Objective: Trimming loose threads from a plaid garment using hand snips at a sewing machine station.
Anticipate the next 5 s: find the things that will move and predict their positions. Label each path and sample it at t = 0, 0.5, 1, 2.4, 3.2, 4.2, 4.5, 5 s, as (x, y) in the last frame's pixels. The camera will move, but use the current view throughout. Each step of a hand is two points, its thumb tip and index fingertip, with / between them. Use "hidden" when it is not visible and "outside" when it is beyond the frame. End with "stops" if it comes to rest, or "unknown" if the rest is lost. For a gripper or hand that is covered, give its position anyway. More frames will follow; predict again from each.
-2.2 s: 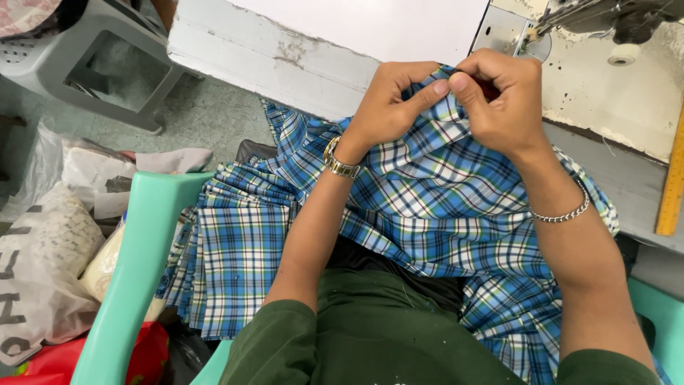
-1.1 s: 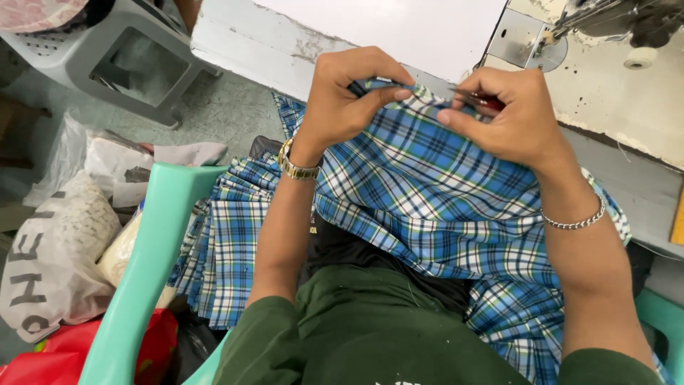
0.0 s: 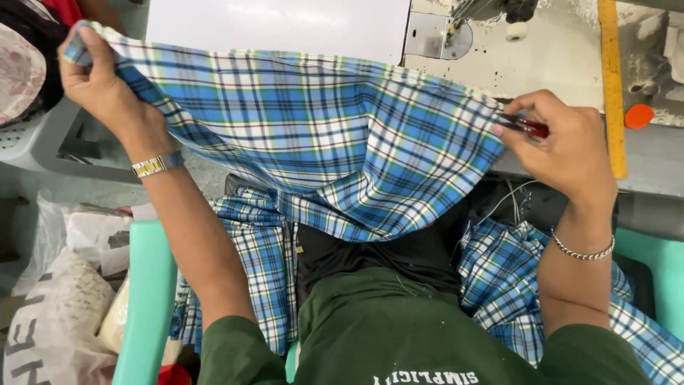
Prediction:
blue plaid garment: (321, 139) (328, 141) (353, 149) (371, 152) (370, 158) (377, 162) stops
red-handled thread snips: (524, 125) (511, 119) (525, 118) (555, 110) (544, 125) (540, 132) (542, 131) (547, 134)
left hand: (85, 36)/(97, 39) (214, 2)/(206, 3) (477, 127)/(492, 108) (507, 113)/(503, 107) (506, 124)/(496, 116) (507, 127)/(492, 120) stops
right hand: (497, 132)/(509, 113) (483, 129)/(499, 118) (487, 122)/(503, 115) (565, 106)/(543, 107) (535, 120)/(533, 127) (530, 125)/(532, 138) stops

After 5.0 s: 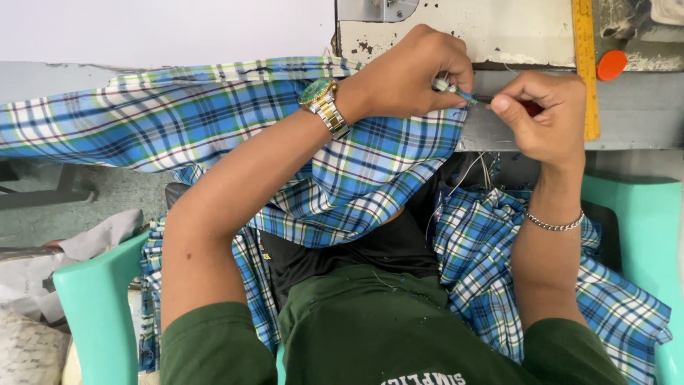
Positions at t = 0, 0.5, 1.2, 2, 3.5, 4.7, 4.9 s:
red-handled thread snips: (515, 105) (512, 104) (511, 104) (505, 105) (496, 101) (489, 102) (487, 101)
right hand: (493, 97)/(497, 114) (490, 98)/(494, 109) (488, 99)/(493, 109) (486, 103)/(490, 105) (477, 99)/(481, 106) (468, 101)/(477, 104) (468, 98)/(475, 103)

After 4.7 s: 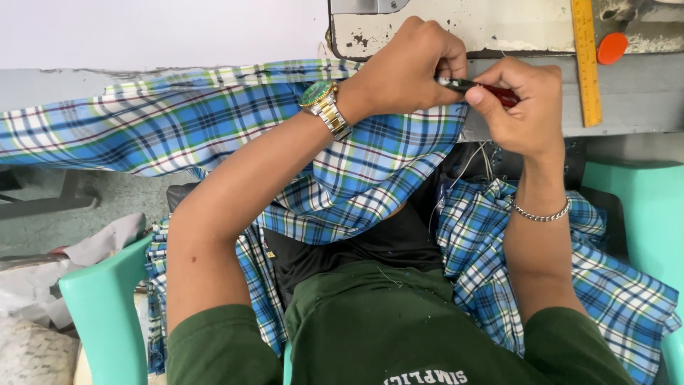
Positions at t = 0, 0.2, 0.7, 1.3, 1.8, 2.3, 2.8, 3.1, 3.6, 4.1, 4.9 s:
red-handled thread snips: (487, 92) (485, 91) (482, 91) (496, 108) (492, 96) (492, 98) (492, 100) (487, 99) (486, 99) (485, 100) (480, 102)
left hand: (458, 89)/(446, 90) (460, 89)/(447, 90) (468, 94)/(456, 86) (439, 86)/(429, 81) (438, 66)/(417, 85) (438, 71)/(434, 87) (435, 74)/(441, 84) (438, 80)/(443, 83) (438, 78)/(443, 81) (445, 85)/(445, 80) (443, 96)/(450, 74)
right hand: (467, 92)/(475, 95) (466, 89)/(474, 94) (462, 94)/(470, 92) (470, 94)/(484, 108) (471, 110)/(481, 87) (466, 111)/(481, 90) (470, 104)/(480, 96) (467, 109)/(478, 94) (468, 107)/(479, 94) (466, 107)/(478, 97) (462, 110)/(474, 96)

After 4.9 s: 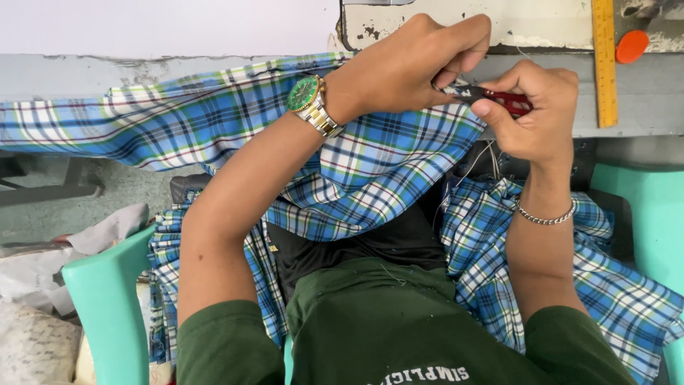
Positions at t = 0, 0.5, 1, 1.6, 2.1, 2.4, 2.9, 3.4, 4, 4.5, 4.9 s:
left hand: (456, 92)/(465, 69) (462, 100)/(467, 68) (461, 104)/(449, 74) (462, 87)/(446, 87) (460, 85)/(443, 86) (460, 90)/(440, 89) (462, 90)/(437, 86) (462, 93)/(438, 89) stops
right hand: (475, 107)/(487, 92) (473, 105)/(487, 96) (476, 94)/(488, 100) (478, 95)/(489, 101) (484, 91)/(486, 99) (474, 94)/(482, 102) (473, 90)/(481, 103) (474, 91)/(480, 104) (470, 96)/(476, 103) (467, 95)/(474, 103) (465, 92)/(471, 105)

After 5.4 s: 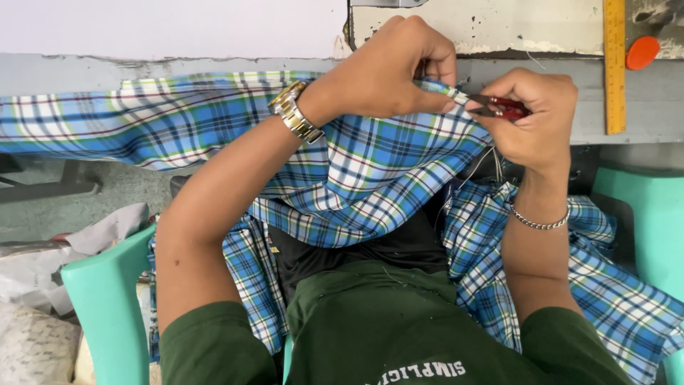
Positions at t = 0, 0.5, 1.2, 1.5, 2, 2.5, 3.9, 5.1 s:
red-handled thread snips: (497, 107) (500, 126) (515, 101) (503, 126) (506, 114) (519, 128) (498, 108) (497, 112)
left hand: (459, 105)/(439, 96) (448, 67)/(418, 89) (456, 95)/(420, 111) (453, 100)/(417, 115) (462, 105)/(450, 96) (462, 105)/(431, 109) (458, 89)/(441, 94) (458, 95)/(437, 100)
right hand: (460, 100)/(477, 107) (466, 106)/(476, 114) (510, 107)/(502, 91) (486, 139)/(490, 113) (470, 109)/(491, 95) (493, 114)/(495, 113) (481, 115)/(491, 108) (476, 111)/(488, 114)

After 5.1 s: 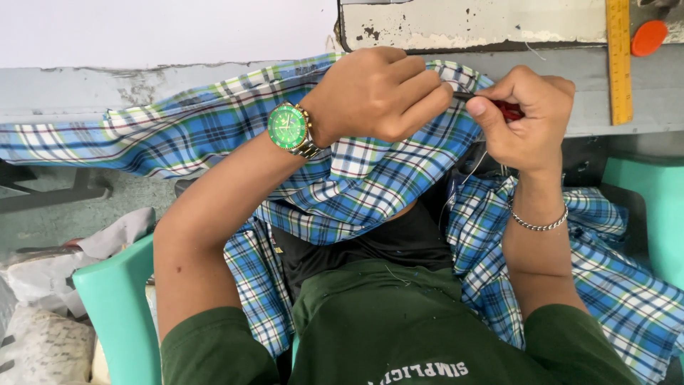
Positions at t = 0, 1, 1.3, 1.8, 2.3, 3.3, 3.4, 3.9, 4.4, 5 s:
red-handled thread snips: (492, 105) (488, 95) (488, 88) (481, 90) (479, 93) (473, 96) stops
left hand: (448, 90)/(427, 96) (448, 79)/(430, 73) (448, 88)/(430, 84) (436, 79)/(421, 86) (436, 86)/(420, 92) (454, 104)/(429, 100) (456, 104)/(429, 102) (453, 102)/(422, 102) (444, 96)/(425, 93) (435, 81)/(411, 79)
right hand: (470, 105)/(483, 108) (465, 113)/(486, 87) (464, 108)/(485, 78) (461, 106)/(480, 84) (457, 109)/(479, 87) (455, 110)/(477, 92) (454, 114)/(476, 90) (449, 112)/(470, 93) (449, 113)/(469, 94) (452, 113)/(471, 87)

